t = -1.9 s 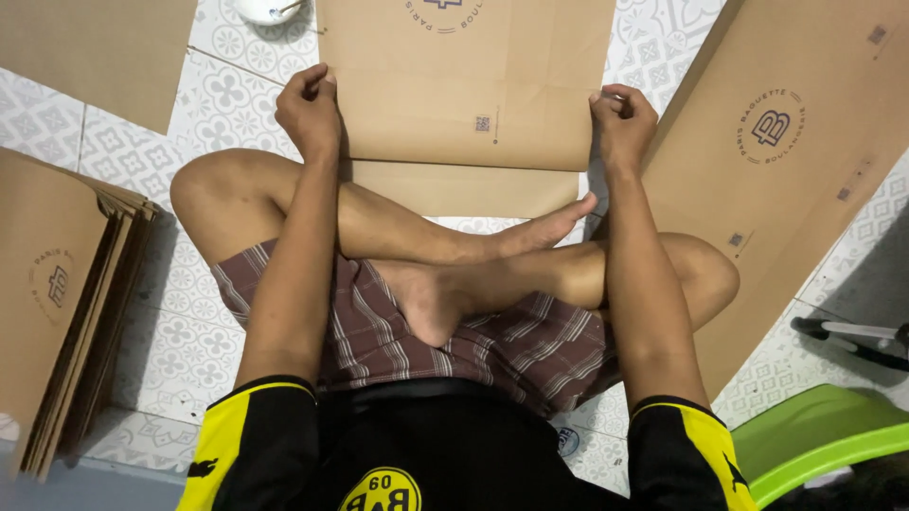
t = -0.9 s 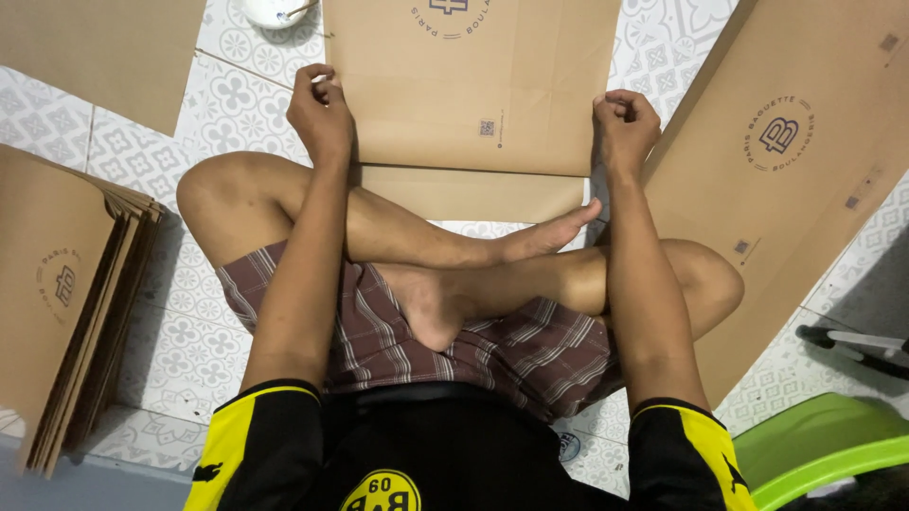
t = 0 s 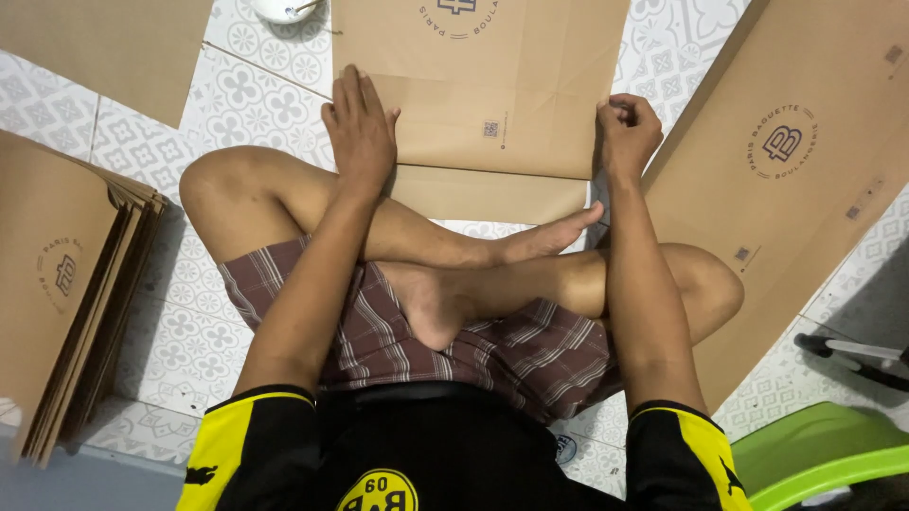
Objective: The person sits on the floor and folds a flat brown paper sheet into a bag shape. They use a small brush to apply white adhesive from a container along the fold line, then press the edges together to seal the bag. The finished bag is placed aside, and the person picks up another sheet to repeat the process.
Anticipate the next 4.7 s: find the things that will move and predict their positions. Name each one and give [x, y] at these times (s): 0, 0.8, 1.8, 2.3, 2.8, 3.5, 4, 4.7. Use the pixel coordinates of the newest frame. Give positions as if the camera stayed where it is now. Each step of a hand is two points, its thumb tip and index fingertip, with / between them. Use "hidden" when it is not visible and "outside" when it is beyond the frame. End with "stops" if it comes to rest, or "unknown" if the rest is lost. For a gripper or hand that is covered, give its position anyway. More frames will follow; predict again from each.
folded brown paper bag with logo: [477, 78] [475, 74] [479, 72] [474, 64] [478, 52] [476, 33] [480, 16] [473, 24]
left hand: [394, 108]/[361, 74] [410, 107]/[387, 66] [405, 107]/[397, 68] [399, 107]/[392, 68] [399, 107]/[391, 69] [447, 186]/[456, 134] [468, 134]/[467, 94] [415, 103]/[391, 61]
right hand: [606, 105]/[610, 100] [606, 102]/[612, 100] [419, 117]/[418, 84] [499, 117]/[496, 82] [588, 113]/[597, 79] [483, 187]/[495, 138] [465, 126]/[477, 89] [518, 115]/[540, 80]

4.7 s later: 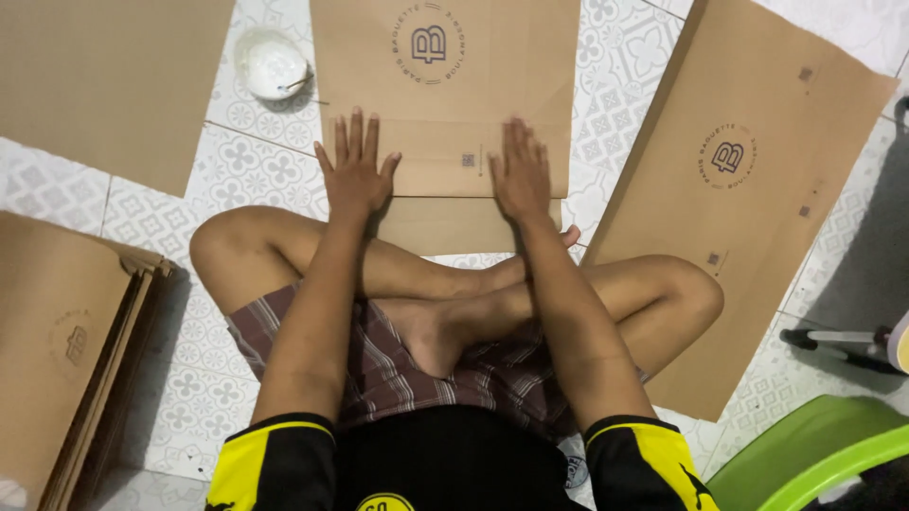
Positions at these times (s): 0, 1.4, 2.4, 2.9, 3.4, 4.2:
folded brown paper bag with logo: [443, 82] [461, 84] [465, 85] [487, 68] [443, 97] [438, 72]
left hand: [399, 152]/[374, 119] [372, 178]/[355, 144] [368, 179]/[356, 151] [331, 137]/[322, 133] [361, 163]/[343, 135] [427, 166]/[409, 118]
right hand: [492, 154]/[507, 123] [469, 175]/[470, 179] [608, 153]/[601, 160] [589, 152]/[588, 147] [445, 222]/[441, 211] [398, 137]/[408, 112]

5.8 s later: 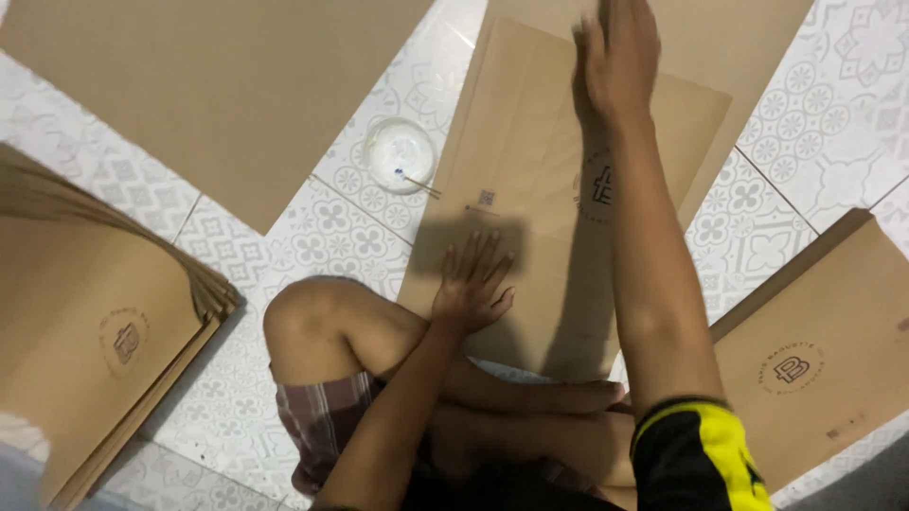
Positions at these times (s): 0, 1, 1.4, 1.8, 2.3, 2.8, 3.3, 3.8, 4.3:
folded brown paper bag with logo: [571, 199] [563, 227] [559, 313] [400, 412] [68, 423] outside [4, 385] outside [9, 386]
left hand: [509, 290]/[510, 255] [450, 228]/[428, 190] [454, 249]/[458, 227] [282, 351]/[290, 341] outside [52, 425]/[46, 380] [57, 385]/[52, 356] [87, 369]/[70, 341] [169, 355]/[147, 329]
right hand: [591, 36]/outside [623, 308]/[639, 290] [616, 374]/[632, 350] [556, 381]/[557, 377] [238, 410]/[261, 377] [123, 388]/[173, 372] [146, 322]/[188, 281] [139, 326]/[163, 284] [222, 378]/[220, 346]

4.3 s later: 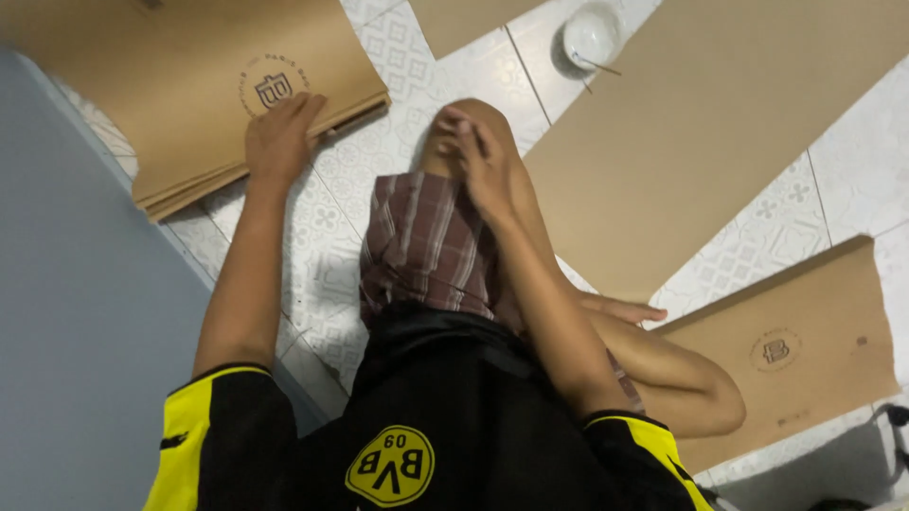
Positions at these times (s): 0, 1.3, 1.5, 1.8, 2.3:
folded brown paper bag with logo: [206, 78] [262, 73] stops
plain brown paper sheet: [703, 128] [620, 147] [621, 143] [623, 142] [653, 160]
left hand: [322, 137]/[322, 101] [550, 162]/[544, 119] [547, 154]/[545, 123] [559, 152]/[560, 125] [642, 128]/[644, 96]
right hand: [464, 123]/[448, 110] [664, 271]/[691, 274] [664, 269]/[686, 274] [663, 272]/[692, 274] [684, 271]/[696, 279]

